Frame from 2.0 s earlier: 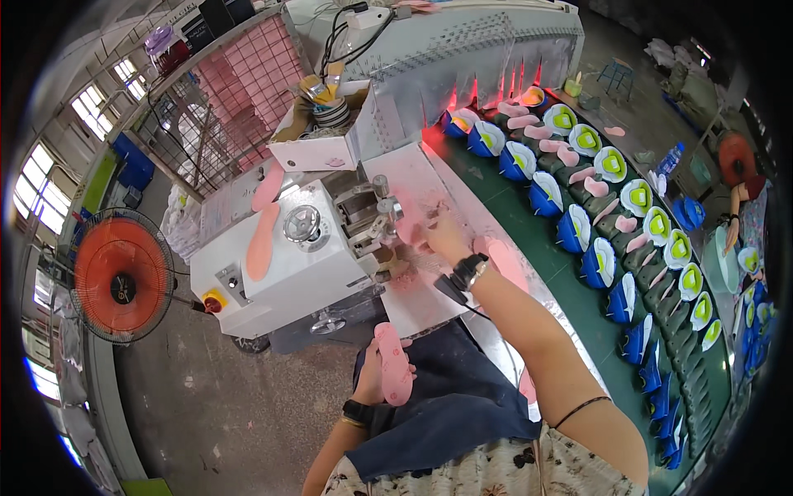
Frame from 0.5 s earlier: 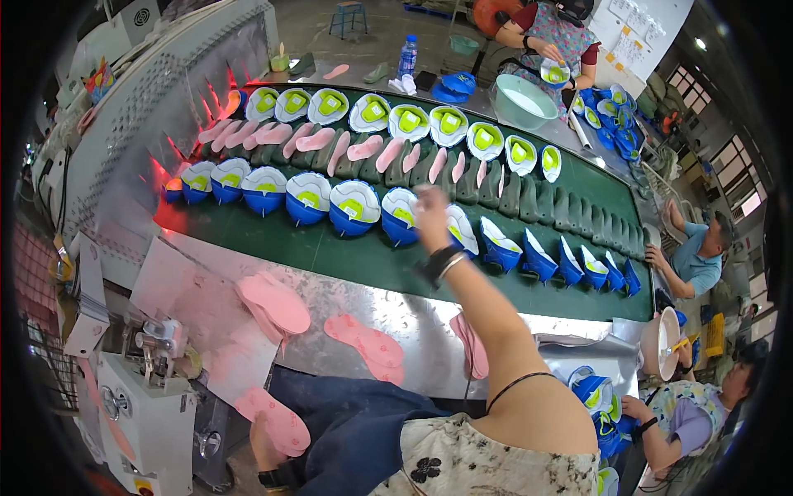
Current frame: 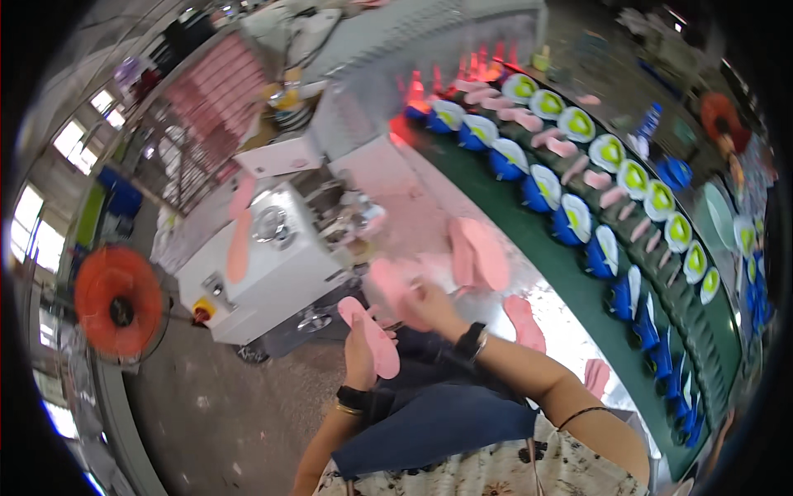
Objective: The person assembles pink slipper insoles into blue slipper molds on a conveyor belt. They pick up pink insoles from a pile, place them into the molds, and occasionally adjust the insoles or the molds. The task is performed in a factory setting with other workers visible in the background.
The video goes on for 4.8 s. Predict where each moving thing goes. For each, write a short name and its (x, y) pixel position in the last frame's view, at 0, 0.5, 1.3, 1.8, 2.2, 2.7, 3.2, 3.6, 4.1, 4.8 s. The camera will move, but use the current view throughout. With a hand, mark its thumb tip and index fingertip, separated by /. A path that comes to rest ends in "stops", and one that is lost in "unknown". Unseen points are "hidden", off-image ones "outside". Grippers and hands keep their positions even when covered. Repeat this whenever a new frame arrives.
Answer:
pink insole: (394, 289) (380, 201) (611, 217) (678, 289) hidden hidden hidden hidden (670, 292) (670, 292)
pink insole: (370, 337) (365, 362) (378, 352) (381, 349) (410, 337) (391, 225) (387, 195) (599, 202) (686, 309) (679, 308)
left hand: (355, 318)/(379, 313) (339, 339)/(378, 336) (364, 324)/(389, 327) (376, 325)/(389, 325) (396, 317)/(406, 304) (361, 353)/(364, 366) (358, 355)/(361, 366) (395, 347)/(393, 354) (417, 351)/(418, 347) (417, 367)/(416, 355)
right hand: (406, 294)/(409, 288) (401, 208)/(410, 190) (613, 230)/(614, 229) (661, 287)/(667, 280) (422, 326)/(425, 317) (391, 227)/(401, 216) (390, 203)/(399, 201) (591, 217)/(592, 218) (681, 320)/(687, 315) (496, 290)/(522, 268)

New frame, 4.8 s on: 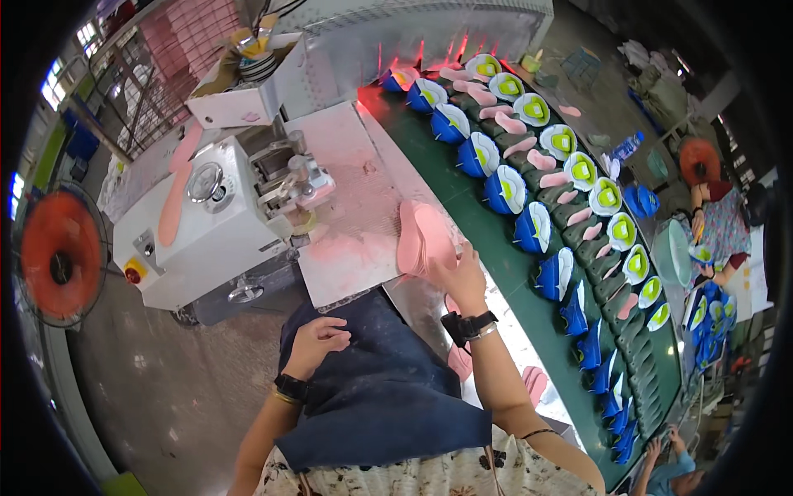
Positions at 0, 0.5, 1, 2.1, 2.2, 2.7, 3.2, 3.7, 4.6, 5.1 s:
thick bundle of pink insoles: (421, 241) (421, 241) (421, 241) (421, 241) (421, 241) (421, 241) (421, 241) (435, 255) (457, 272) (384, 320)
thin stack of pink insoles: (436, 238) (437, 244) (389, 277) (357, 347) (357, 351) (347, 354) (349, 370) (378, 286) (374, 324) hidden
left hand: (345, 337)/(345, 324) (343, 335)/(344, 323) (354, 309)/(362, 302) (376, 355)/(381, 353) (373, 357)/(378, 356) (368, 356)/(370, 348) (358, 365)/(364, 354) (391, 289)/(392, 280) (389, 314)/(393, 311) (378, 313)/(390, 306)
right hand: (434, 262)/(464, 244) (442, 263)/(458, 251) (401, 294)/(413, 288) (348, 318)/(348, 310) (350, 321)/(350, 312) (333, 320)/(331, 308) (365, 356)/(356, 331) (451, 263)/(477, 250) (450, 290)/(467, 263) (403, 343)/(406, 313)

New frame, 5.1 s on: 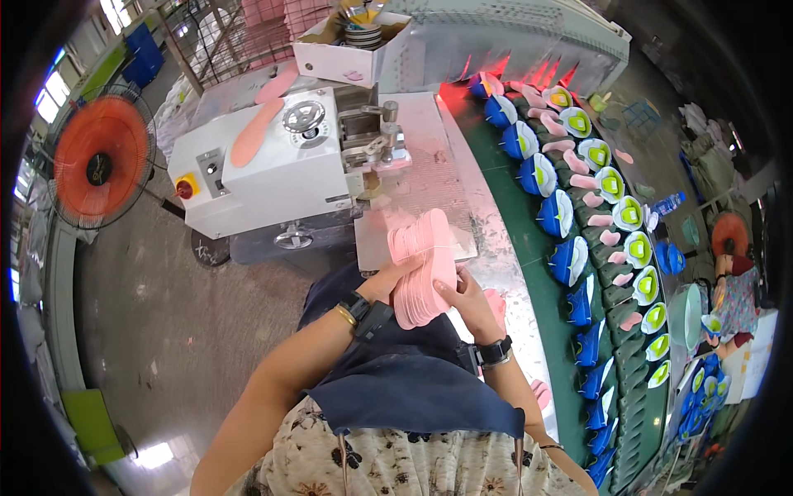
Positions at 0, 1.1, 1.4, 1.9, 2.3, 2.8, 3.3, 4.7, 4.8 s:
thick bundle of pink insoles: (421, 268) (397, 295) (390, 297) (367, 321) (376, 336) (376, 332) (375, 305) (346, 331) (345, 332)
thin stack of pink insoles: hidden (422, 277) (425, 292) (418, 274) (454, 267) (471, 252) (471, 282) stops
left hand: (419, 258)/(429, 258) (414, 290)/(416, 280) (404, 297)/(406, 283) (379, 342)/(378, 296) (381, 351)/(397, 332) (382, 338)/(392, 320) (385, 293)/(393, 291) (340, 327)/(356, 318) (340, 328)/(360, 319)
right hand: (437, 286)/(442, 265) (413, 310)/(433, 272) (417, 320)/(426, 282) (423, 300)/(432, 267) (440, 289)/(461, 269) (472, 267)/(497, 247) (385, 322)/(408, 282) (435, 186)/(447, 171) (439, 178)/(452, 167)

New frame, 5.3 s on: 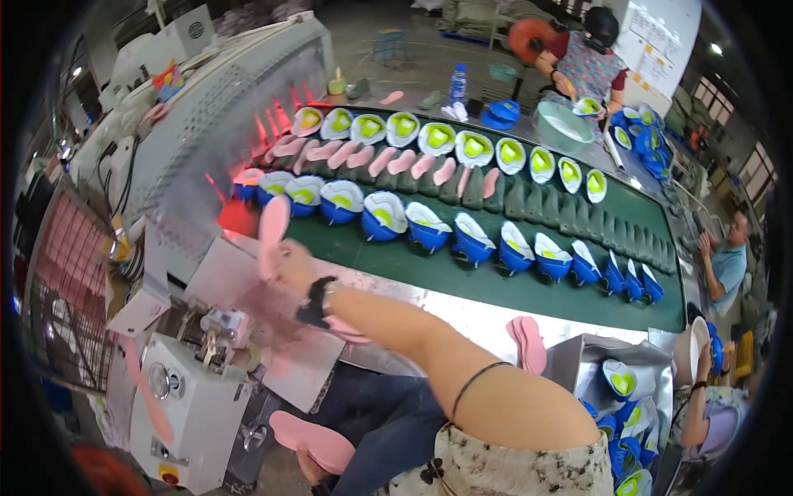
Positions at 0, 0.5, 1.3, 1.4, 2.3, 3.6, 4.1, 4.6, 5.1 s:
thick bundle of pink insoles: (312, 443) (320, 429) (328, 429) (333, 418) (335, 430) (328, 443) (321, 442) (335, 423) (328, 432)
pink insole: (273, 236) (536, 199) (507, 188) stops
pink insole: hidden hidden hidden hidden (319, 382) (426, 197) (476, 177) (466, 175) (466, 175)
left hand: (299, 446)/(312, 432) (299, 429)/(309, 414) (316, 433)/(319, 423) (327, 432)/(317, 420) (324, 425)/(327, 414) (313, 444)/(326, 434) (303, 442)/(317, 432) (327, 423)/(332, 413) (320, 418)/(325, 409)
right hand: (281, 253)/(282, 252) (528, 212)/(534, 204) (399, 229)/(398, 219) (356, 313)/(348, 298) (323, 378)/(319, 370) (414, 212)/(415, 211) (465, 196)/(467, 189) (375, 263)/(373, 250) (338, 430)/(327, 408)

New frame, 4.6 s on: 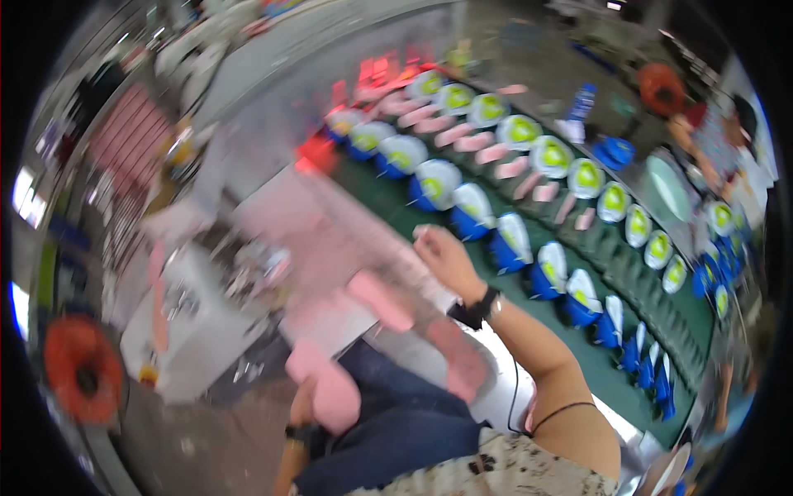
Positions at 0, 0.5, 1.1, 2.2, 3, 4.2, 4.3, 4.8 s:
thick bundle of pink insoles: (325, 386) (314, 393) (325, 413) (313, 408) (323, 401) (335, 420) (335, 420) (320, 414)
pink insole: hidden hidden (309, 275) (578, 231) (595, 234) stops
pink insole: hidden hidden hidden hidden hidden (295, 276) (307, 272) (431, 206)
left hand: (317, 383)/(326, 375) (313, 378)/(321, 370) (323, 410)/(327, 394) (297, 407)/(319, 399) (321, 384)/(323, 375) (333, 419)/(340, 406) (332, 420)/(339, 407) (314, 419)/(322, 406)
right hand: (426, 249)/(429, 235) (325, 396)/(323, 371) (310, 269)/(320, 249) (555, 240)/(562, 239) (328, 407)/(331, 370) (318, 259)/(324, 237) (313, 257)/(322, 241) (426, 216)/(431, 216)

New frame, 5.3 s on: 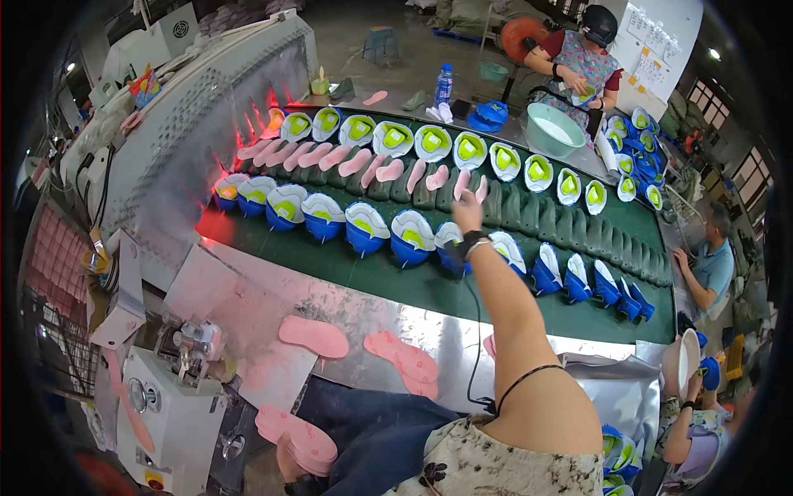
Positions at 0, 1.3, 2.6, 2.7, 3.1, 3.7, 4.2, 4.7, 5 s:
thick bundle of pink insoles: (296, 439) (286, 440) (298, 461) (297, 461) (300, 465) (290, 458) (298, 456) (311, 445) (311, 464)
pink insole: hidden (283, 429) (248, 358) (245, 355) (217, 334) (368, 215) (494, 199) stops
pink insole: hidden hidden hidden hidden hidden hidden hidden (319, 434) (278, 388)
left hand: (283, 432)/(294, 424) (281, 433)/(280, 421) (284, 462)/(291, 446) (283, 461)/(290, 445) (285, 467)/(291, 450) (272, 459)/(282, 441) (274, 451)/(289, 439) (305, 443)/(308, 432) (300, 462)/(307, 448)
right hand: (464, 204)/(469, 194) (299, 428)/(292, 419) (278, 353)/(272, 335) (277, 353)/(271, 336) (233, 310)/(240, 292) (360, 248)/(373, 220) (448, 217)/(451, 204) (305, 418)/(307, 416) (272, 370)/(276, 367)

